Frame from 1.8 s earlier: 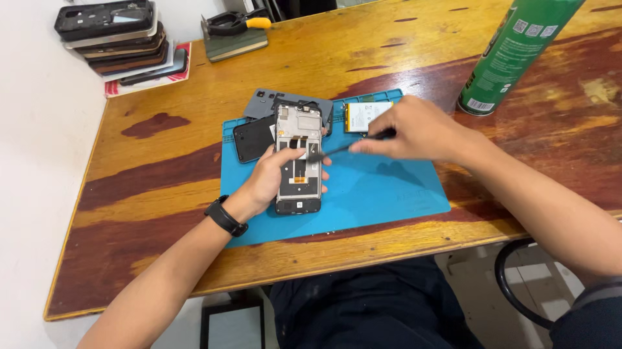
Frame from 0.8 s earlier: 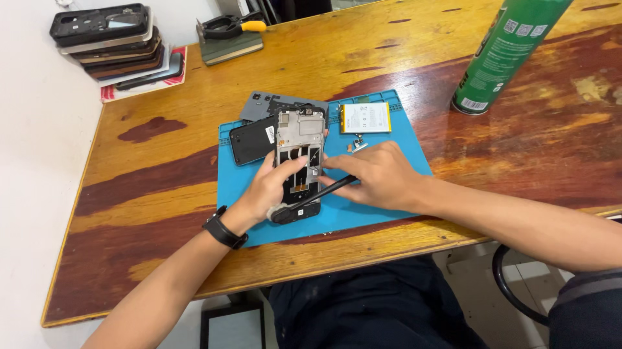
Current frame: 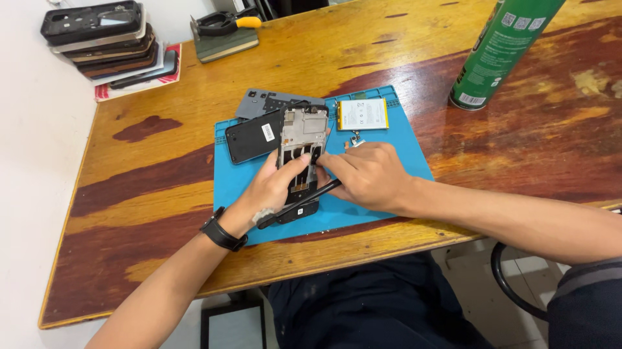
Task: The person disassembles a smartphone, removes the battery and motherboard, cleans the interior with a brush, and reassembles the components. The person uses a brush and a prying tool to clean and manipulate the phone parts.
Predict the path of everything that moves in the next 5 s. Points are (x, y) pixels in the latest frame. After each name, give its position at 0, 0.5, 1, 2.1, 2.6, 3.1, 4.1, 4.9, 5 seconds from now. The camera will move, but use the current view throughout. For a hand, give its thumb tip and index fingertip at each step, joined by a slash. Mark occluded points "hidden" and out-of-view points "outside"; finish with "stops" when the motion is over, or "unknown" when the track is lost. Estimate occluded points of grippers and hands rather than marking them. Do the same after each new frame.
opened smartphone frame with screen: (302, 163) (293, 160) (293, 166) (291, 168) (290, 159) (289, 159) (291, 164) (304, 173) (302, 175)
black cleaning brush: (306, 200) (341, 141) (345, 137) (326, 189) (315, 189) (318, 190) (326, 198) (326, 160) (328, 143)
left hand: (303, 158)/(316, 143) (296, 148)/(316, 139) (298, 153)/(317, 150) (297, 155)/(316, 154) (293, 148)/(315, 132) (294, 145)/(313, 128) (295, 151)/(319, 134) (258, 135)/(330, 154) (259, 136)/(329, 152)
right hand: (327, 187)/(323, 161) (349, 149)/(351, 130) (353, 132)/(377, 134) (335, 188)/(367, 180) (318, 186)/(344, 173) (327, 193)/(350, 173) (333, 199)/(359, 181) (330, 170)/(354, 146) (334, 149)/(363, 130)

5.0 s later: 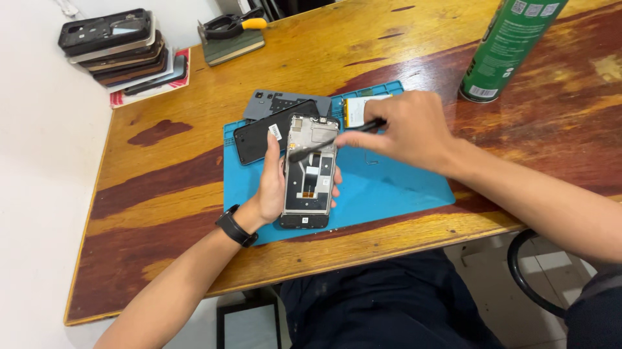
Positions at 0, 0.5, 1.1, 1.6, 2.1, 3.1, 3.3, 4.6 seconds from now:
opened smartphone frame with screen: (309, 173) (311, 169) (312, 170) (314, 172) (301, 186) (272, 197) stops
black cleaning brush: (335, 141) (338, 139) (334, 145) (348, 119) (344, 136) (346, 147) (344, 145) (340, 176)
left hand: (266, 134)/(337, 150) (323, 172)/(336, 154) (320, 158)/(337, 155) (324, 157)/(341, 153) (317, 179)/(335, 174) (282, 147)/(301, 199) (284, 148)/(306, 200) (284, 152)/(299, 199)
right hand: (341, 147)/(370, 126) (344, 146)/(373, 127) (344, 149)/(374, 132) (350, 125)/(382, 119) (352, 135)/(369, 132) (354, 152)/(379, 137) (353, 150)/(376, 134) (346, 181)/(366, 151)

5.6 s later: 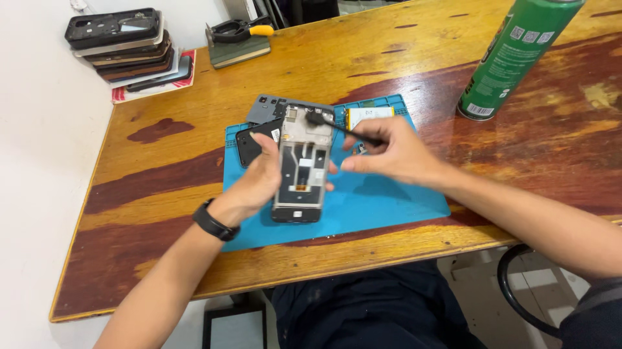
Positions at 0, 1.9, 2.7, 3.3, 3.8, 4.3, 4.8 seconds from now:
opened smartphone frame with screen: (302, 163) (346, 139) (346, 142) (315, 141) (314, 144) (322, 128) (327, 129)
black cleaning brush: (347, 131) (385, 81) (374, 83) (356, 130) (356, 123) (372, 127) (342, 177)
right hand: (342, 167)/(349, 156) (357, 129)/(347, 129) (356, 131)/(356, 139) (368, 117)/(386, 133) (368, 116)/(387, 124) (371, 140)/(395, 134) (342, 183)/(349, 160)

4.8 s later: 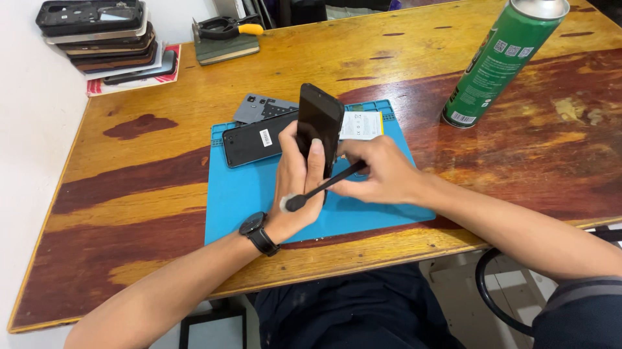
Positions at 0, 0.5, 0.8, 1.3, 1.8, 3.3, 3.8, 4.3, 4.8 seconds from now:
opened smartphone frame with screen: (319, 134) (327, 135) (314, 144) (328, 127) (326, 134) (309, 157) (313, 161) (318, 165) (320, 167)
black cleaning brush: (331, 180) (326, 189) (317, 217) (378, 115) (378, 106) (338, 178) (345, 156) (344, 221) (340, 218)
left hand: (317, 145)/(307, 124) (314, 150)/(319, 121) (302, 161)/(321, 134) (298, 149)/(319, 129) (314, 133)/(322, 128) (301, 130)/(324, 156) (304, 133)/(317, 162) (314, 134)/(321, 165) (315, 138)/(325, 167)
right hand: (331, 187)/(339, 164) (331, 174)/(341, 172) (328, 190)/(349, 186) (353, 139)/(340, 147) (350, 138)/(339, 150) (350, 162)/(372, 152) (359, 146)/(383, 137) (345, 225)/(326, 154) (337, 217)/(326, 167)

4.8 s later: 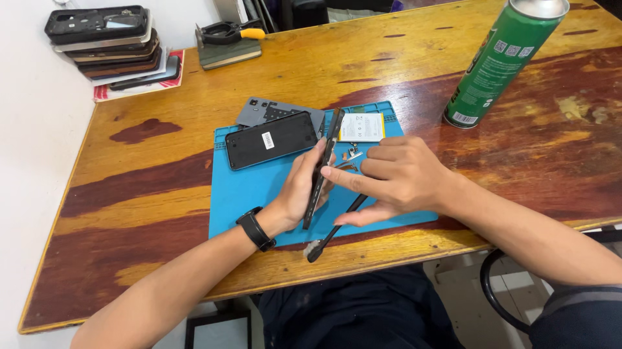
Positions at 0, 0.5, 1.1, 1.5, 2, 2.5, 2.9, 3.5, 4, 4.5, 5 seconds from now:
black cleaning brush: (342, 220) (360, 217) (361, 211) (356, 216) (360, 217) (356, 217) (358, 217) (357, 219) (357, 224) (352, 226) (353, 225)
left hand: (318, 140)/(327, 168) (323, 143)/(341, 164) (325, 146)/(344, 166) (327, 148)/(341, 168) (328, 147)/(342, 172) (328, 146)/(343, 171) (329, 146)/(342, 172) (329, 147)/(344, 170) (328, 147)/(345, 168) stops
right hand: (339, 219)/(327, 169) (345, 177)/(345, 176) (340, 176)/(345, 182) (343, 177)/(346, 184) (345, 177)/(345, 183) (345, 174)/(341, 181) (347, 173)/(342, 181) (344, 176)/(344, 182) (342, 182)/(348, 184) stops

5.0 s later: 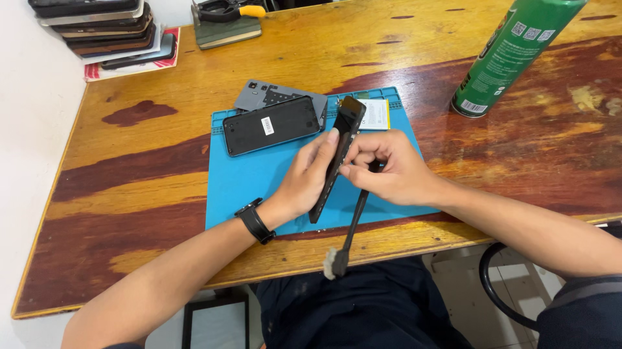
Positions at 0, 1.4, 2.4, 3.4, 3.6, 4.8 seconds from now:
opened smartphone frame with screen: (336, 159) (338, 161) (292, 135) (328, 158) (332, 161) (333, 161)
black cleaning brush: (356, 216) (364, 217) (362, 232) (374, 109) (369, 109) (381, 117)
left hand: (332, 137)/(350, 154) (334, 139)/(350, 158) (268, 104)/(316, 136) (335, 138)/(355, 139) (349, 154)/(362, 129) (356, 190)/(362, 160)
right hand: (344, 171)/(351, 176) (348, 172)/(352, 178) (339, 189)/(342, 191) (387, 77)/(384, 90) (377, 92)/(403, 110) (383, 119)/(408, 105)

